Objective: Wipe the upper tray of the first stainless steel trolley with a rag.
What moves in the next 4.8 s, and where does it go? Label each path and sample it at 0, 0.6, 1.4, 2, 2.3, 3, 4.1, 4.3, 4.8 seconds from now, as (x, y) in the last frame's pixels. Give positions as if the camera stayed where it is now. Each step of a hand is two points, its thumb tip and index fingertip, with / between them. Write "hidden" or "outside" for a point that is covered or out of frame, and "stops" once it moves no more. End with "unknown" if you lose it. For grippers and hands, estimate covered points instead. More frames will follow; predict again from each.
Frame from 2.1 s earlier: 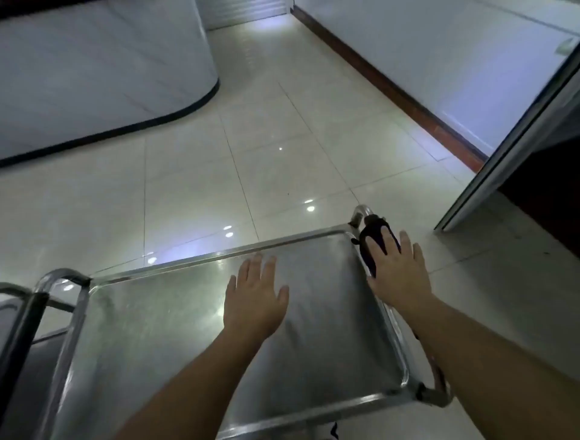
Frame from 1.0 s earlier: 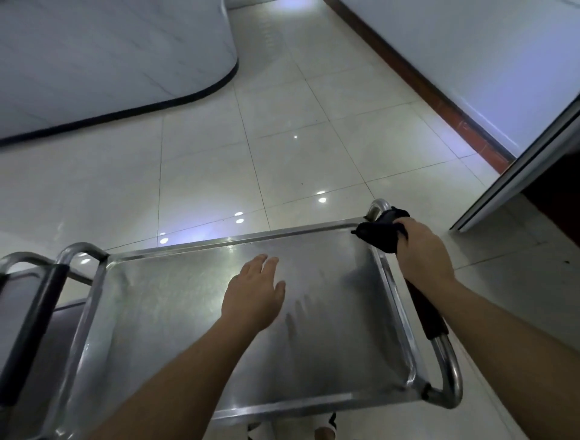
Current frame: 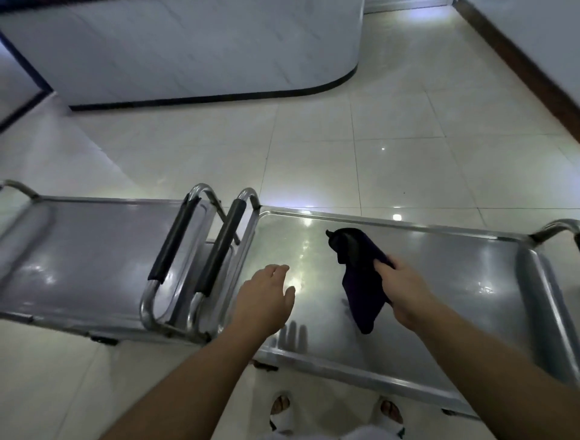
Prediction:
dark purple rag: (362, 275) (259, 270) (231, 321) (259, 271) (238, 293) (269, 252) (280, 313) (286, 331) (362, 274)
left hand: (292, 283)/(285, 262) (210, 256)/(208, 250) (216, 254)/(217, 245) (218, 256)/(217, 246) (217, 256)/(216, 244) (220, 257)/(220, 244) (227, 253)/(217, 233) (226, 255)/(219, 234) (229, 253)/(228, 232)
right hand: (375, 262)/(366, 258) (272, 281)/(272, 263) (210, 332)/(208, 314) (237, 269)/(249, 251) (213, 296)/(214, 282) (251, 253)/(262, 236) (254, 324)/(267, 299) (263, 354)/(268, 328) (343, 275)/(356, 261)

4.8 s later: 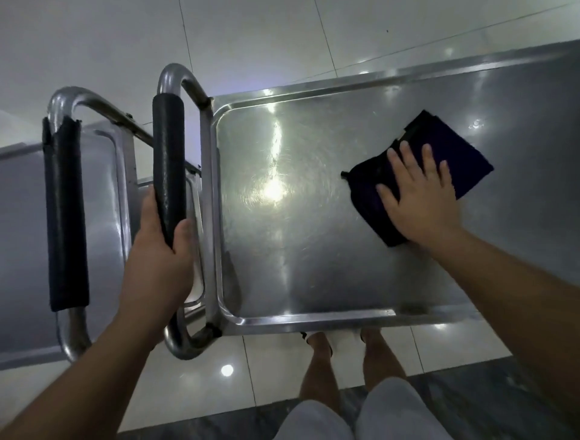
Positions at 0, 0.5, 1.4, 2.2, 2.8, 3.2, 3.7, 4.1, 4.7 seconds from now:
dark purple rag: (417, 176) (431, 243) (318, 226) (235, 126) (405, 122) (236, 172) (458, 162) (320, 202) (416, 228)
left hand: (185, 218)/(162, 183) (186, 218)/(155, 177) (194, 218)/(156, 176) (193, 213)/(153, 171) (196, 214)/(160, 174) (194, 211)/(161, 173) (198, 212)/(167, 173) (199, 210)/(164, 169) (201, 210)/(170, 173)
right hand: (382, 185)/(395, 154) (402, 259)/(401, 222) (305, 255)/(288, 221) (202, 142)/(206, 108) (371, 129)/(396, 97) (202, 199)/(204, 161) (429, 174)/(449, 140) (292, 217)/(304, 179) (394, 248)/(398, 208)

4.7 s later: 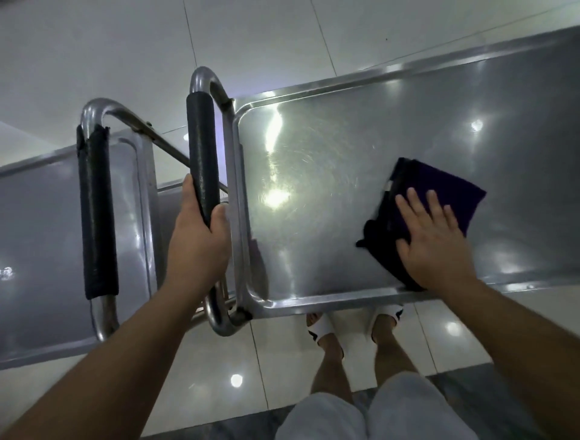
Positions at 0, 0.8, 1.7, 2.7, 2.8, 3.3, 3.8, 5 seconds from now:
dark purple rag: (422, 220) (273, 278) (325, 276) (538, 274) (570, 265) outside outside outside
left hand: (221, 204)/(193, 171) (218, 201)/(188, 169) (223, 202)/(192, 170) (227, 207)/(193, 175) (231, 207)/(202, 172) (421, 253)/(400, 216) (432, 214)/(413, 180) (422, 205)/(403, 174)
right hand: (401, 240)/(404, 201) (262, 312)/(251, 278) (296, 324)/(301, 272) (540, 270)/(523, 255) (572, 250)/(557, 243) outside outside outside

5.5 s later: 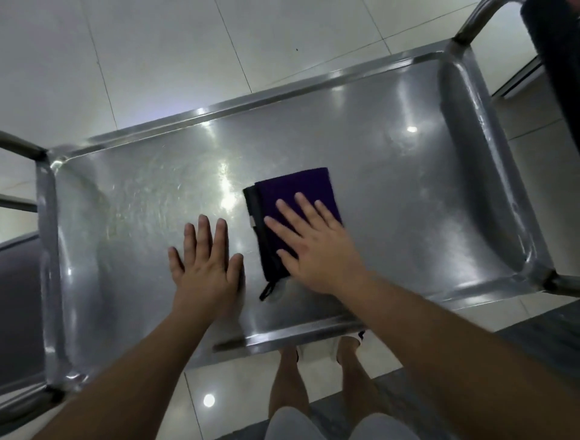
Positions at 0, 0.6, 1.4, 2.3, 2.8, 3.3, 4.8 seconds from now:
dark purple rag: (295, 222) (390, 177) (460, 107) (369, 84) (446, 124) (500, 248) (366, 85)
right hand: (284, 249)/(275, 216) (367, 198)/(372, 167) (439, 110)/(459, 88) (351, 87)/(361, 58) (429, 140)/(439, 110) (476, 268)/(485, 232) (345, 68)/(355, 44)

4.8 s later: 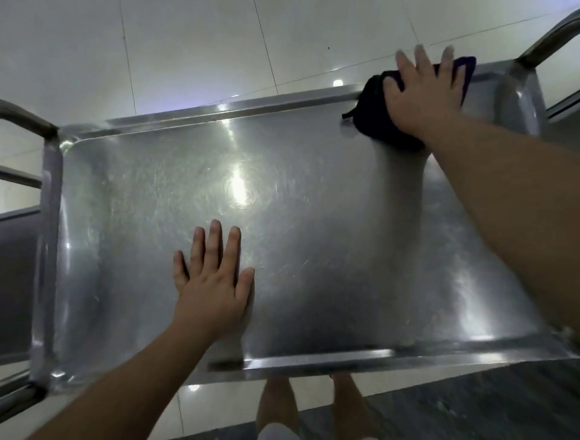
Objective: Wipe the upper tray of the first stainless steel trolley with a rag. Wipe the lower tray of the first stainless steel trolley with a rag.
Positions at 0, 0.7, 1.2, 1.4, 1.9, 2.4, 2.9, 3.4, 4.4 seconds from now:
dark purple rag: (410, 102) (379, 327) (319, 119) (303, 179) (314, 329) (277, 143) (291, 335) (294, 347) outside
left hand: (247, 267)/(230, 228) (247, 266)/(232, 229) (247, 266)/(230, 229) (246, 265)/(229, 228) (244, 265)/(228, 228) (242, 263)/(230, 226) (226, 263)/(228, 223) (219, 280)/(219, 246) outside
right hand: (391, 81)/(404, 55) (356, 349)/(355, 305) (293, 96)/(306, 69) (278, 193)/(279, 159) (293, 346)/(288, 307) (252, 154)/(257, 123) (245, 401)/(262, 323) (301, 384)/(271, 347) outside

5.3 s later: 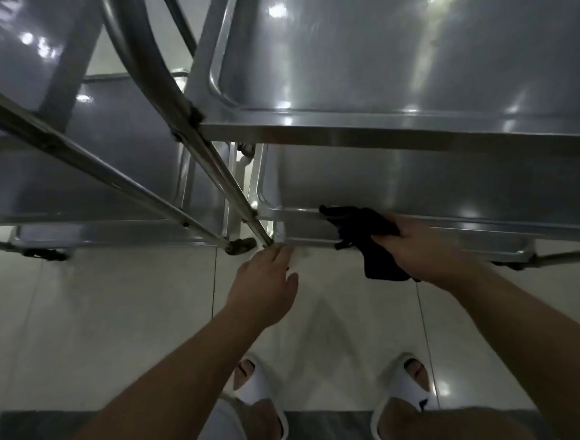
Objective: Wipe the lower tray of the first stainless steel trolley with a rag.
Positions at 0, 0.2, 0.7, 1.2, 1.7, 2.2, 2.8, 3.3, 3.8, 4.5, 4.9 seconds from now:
dark purple rag: (376, 240) (364, 222) (331, 166) (273, 188) (275, 209) (288, 129) (329, 200) (287, 181) (336, 134) (284, 190) (371, 212)
left hand: (294, 272)/(290, 243) (299, 249)/(295, 224) (284, 209)/(280, 185) (242, 198)/(221, 196) (241, 193)/(240, 191) stops
right hand: (366, 226)/(356, 219) (360, 211)/(356, 200) (331, 154)/(329, 146) (270, 172)/(255, 168) (268, 215)/(254, 197) (273, 130)/(269, 110) (317, 202)/(315, 175) (269, 182)/(270, 157) (324, 133)/(335, 114) (268, 197)/(265, 173) (355, 215)/(354, 189)

